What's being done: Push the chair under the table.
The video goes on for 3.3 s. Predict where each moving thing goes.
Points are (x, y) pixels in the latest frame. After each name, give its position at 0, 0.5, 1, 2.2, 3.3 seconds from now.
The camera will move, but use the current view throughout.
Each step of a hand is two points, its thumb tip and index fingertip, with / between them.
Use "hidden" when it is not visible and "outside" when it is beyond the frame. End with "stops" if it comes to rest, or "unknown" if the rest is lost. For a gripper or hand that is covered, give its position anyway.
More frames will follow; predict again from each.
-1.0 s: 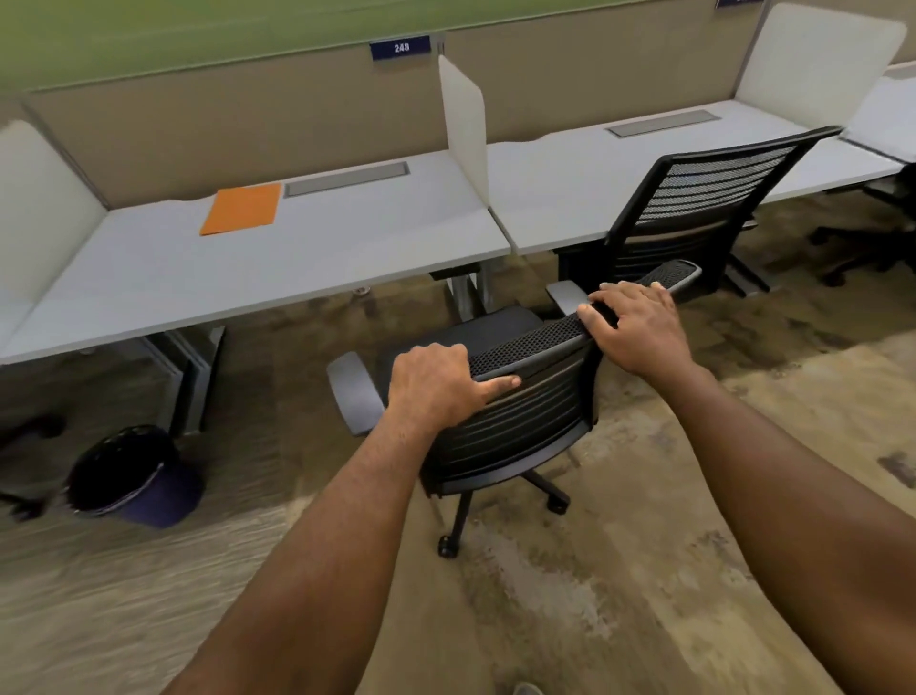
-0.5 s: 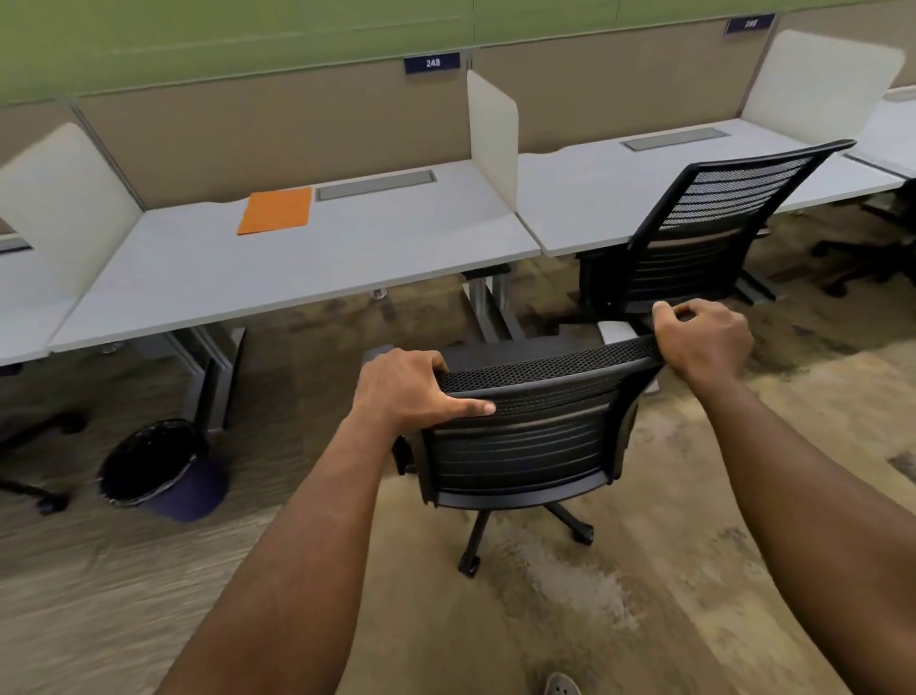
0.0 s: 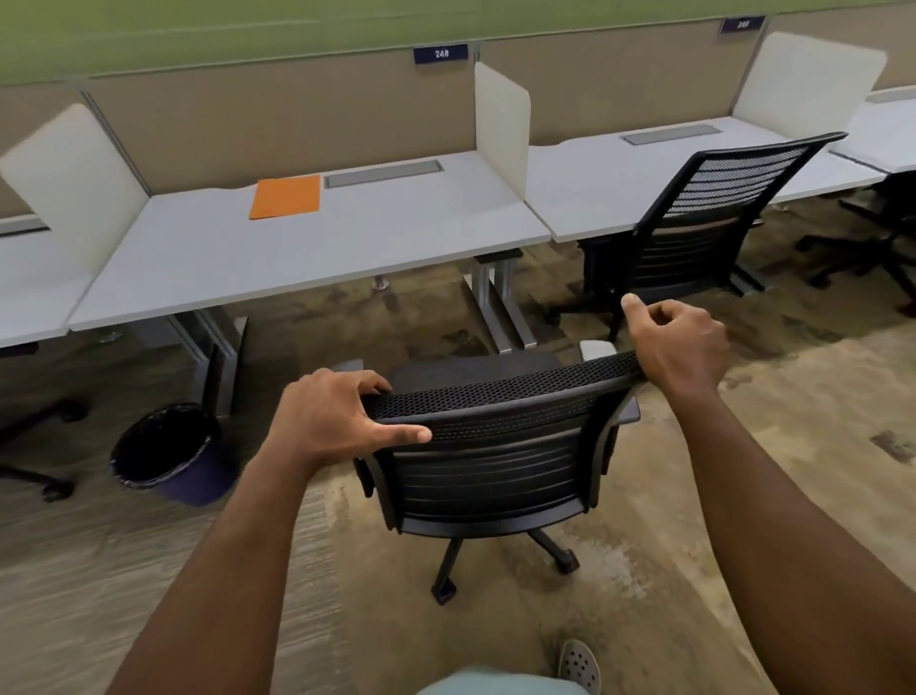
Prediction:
black mesh-back office chair: (494, 449) (388, 472) (347, 418) (327, 260) (306, 235)
left hand: (426, 429)/(392, 392) (250, 360)/(241, 339) (213, 314)/(162, 263) (219, 207)/(180, 193) (186, 178)/(169, 183)
right hand: (636, 293)/(640, 322) (524, 287)/(533, 289) (444, 267)/(465, 249) (367, 167)/(385, 165) (346, 152)/(371, 149)

